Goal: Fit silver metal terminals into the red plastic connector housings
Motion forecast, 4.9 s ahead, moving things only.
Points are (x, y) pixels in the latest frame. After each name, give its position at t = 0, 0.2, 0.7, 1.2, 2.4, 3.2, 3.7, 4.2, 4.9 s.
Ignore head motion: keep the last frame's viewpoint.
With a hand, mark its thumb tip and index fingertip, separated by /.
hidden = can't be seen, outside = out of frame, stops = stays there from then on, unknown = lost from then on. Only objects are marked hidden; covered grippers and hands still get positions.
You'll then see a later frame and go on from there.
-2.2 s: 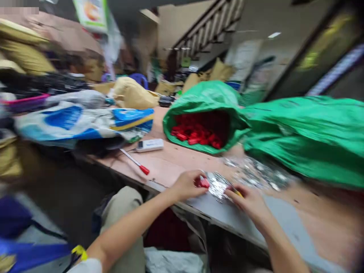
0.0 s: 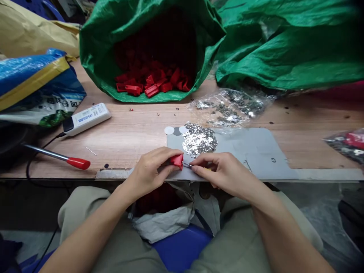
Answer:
red plastic connector housing: (177, 161) (177, 161) (176, 162) (175, 162) (175, 162) (175, 164) (175, 163) (166, 166) outside
small yellow-handled screwdriver: (191, 166) (202, 168) (191, 165) (201, 168) (201, 167) (200, 166) (189, 162) (189, 195) hidden
left hand: (177, 165)/(185, 155) (178, 165)/(184, 154) (178, 165)/(184, 154) (177, 165)/(185, 154) (177, 165)/(185, 155) (177, 165)/(185, 155) (178, 165)/(187, 155) (160, 162)/(168, 167) unknown
right hand: (193, 166)/(190, 169) (195, 165)/(190, 168) (195, 166)/(190, 171) (194, 164)/(193, 172) (194, 164)/(195, 172) (191, 165)/(193, 172) (192, 166)/(193, 170) (195, 201)/(180, 163) unknown

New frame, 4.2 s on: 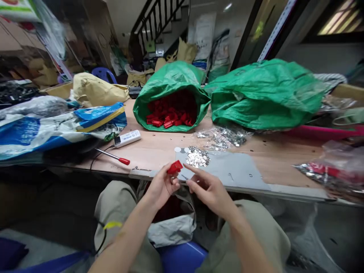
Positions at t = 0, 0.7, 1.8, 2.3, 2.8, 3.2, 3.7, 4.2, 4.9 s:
red plastic connector housing: (175, 168) (184, 246) (158, 203) (161, 215) (164, 228) hidden hidden hidden hidden
red plastic connector housing: hidden hidden hidden hidden hidden hidden (166, 221) (183, 164) (188, 169)
small yellow-handled screwdriver: (185, 178) hidden (190, 212) (209, 208) (227, 203) (241, 200) (232, 222) (230, 183) (212, 138)
white woven sack of red parts: (172, 220) (172, 220) (163, 222) (166, 212) (182, 222) (178, 221) (172, 227) (176, 194) (176, 194)
left hand: (172, 162)/(175, 167) (177, 253)/(181, 250) (161, 199)/(159, 203) unknown
right hand: (188, 178)/(182, 163) outside/(188, 238) (180, 209)/(186, 203) (192, 203)/(195, 203) unknown

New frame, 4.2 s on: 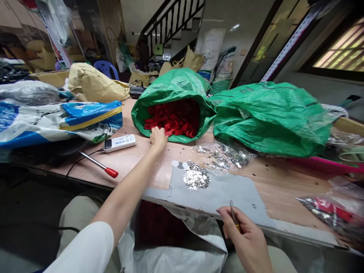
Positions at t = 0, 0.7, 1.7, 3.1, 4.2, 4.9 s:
red plastic connector housing: (179, 179) (186, 190) (176, 195) (178, 184) (181, 190) (178, 190)
small yellow-handled screwdriver: (235, 218) (213, 154) (189, 192) (197, 198) (205, 202) (204, 192)
left hand: (167, 136)/(167, 134) (172, 196)/(175, 188) (170, 194)/(176, 186) (177, 204)/(185, 196) (179, 202)/(182, 195) (179, 193)/(180, 186)
right hand: (222, 207)/(219, 212) (212, 158)/(212, 160) (183, 189)/(184, 195) (186, 198)/(194, 207) (193, 198)/(193, 203) (197, 189)/(197, 191)

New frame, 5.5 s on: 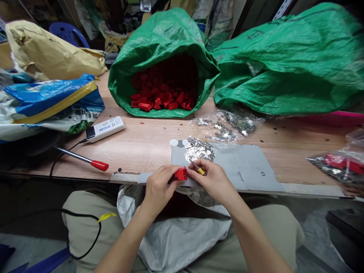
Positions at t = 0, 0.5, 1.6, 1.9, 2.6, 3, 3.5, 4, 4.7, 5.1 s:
red plastic connector housing: (181, 174) (181, 175) (182, 173) (182, 172) (182, 172) (183, 172) (182, 173) (180, 172) (179, 183) (179, 213)
small yellow-handled screwdriver: (199, 169) (199, 168) (192, 172) (192, 174) (192, 173) (191, 174) (190, 174) (193, 170) (190, 186) (222, 159)
left hand: (179, 177)/(184, 169) (179, 177)/(185, 169) (183, 176)/(184, 169) (183, 176)/(184, 167) (183, 177)/(183, 168) (183, 176)/(184, 168) (182, 176)/(184, 168) (182, 176)/(178, 165) (176, 176)/(181, 182) (191, 226)/(184, 201)
right hand: (189, 170)/(191, 170) (187, 168)/(194, 169) (192, 173)/(195, 179) (192, 172)/(195, 179) (192, 174)/(196, 179) (193, 174)/(196, 180) (192, 174)/(195, 179) (195, 170)/(193, 174) (196, 195)/(185, 184) (222, 165)/(217, 157)

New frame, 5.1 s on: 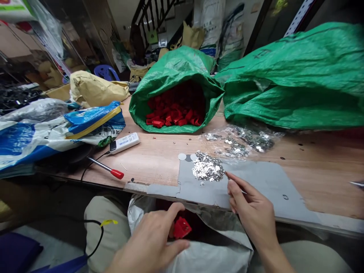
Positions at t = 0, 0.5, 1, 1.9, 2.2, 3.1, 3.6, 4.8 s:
red plastic connector housing: hidden hidden (160, 125) (178, 157) (176, 176) (178, 181) (177, 180) (186, 195)
small yellow-handled screwdriver: (227, 176) (231, 191) (229, 150) (240, 138) (224, 146) (222, 144) (234, 152) (209, 191)
left hand: (192, 243)/(187, 216) (160, 132)/(161, 122) (161, 129)/(159, 122) (187, 165)/(178, 147) (183, 179)/(180, 161) (175, 176)/(178, 168) (181, 185)/(176, 169) (187, 196)/(191, 186)
right hand: (226, 181)/(223, 173) (217, 182)/(217, 184) (220, 152)/(219, 154) (234, 142)/(232, 142) (222, 151)/(220, 152) (219, 146)/(219, 149) (214, 151)/(221, 152) (194, 187)/(202, 199)

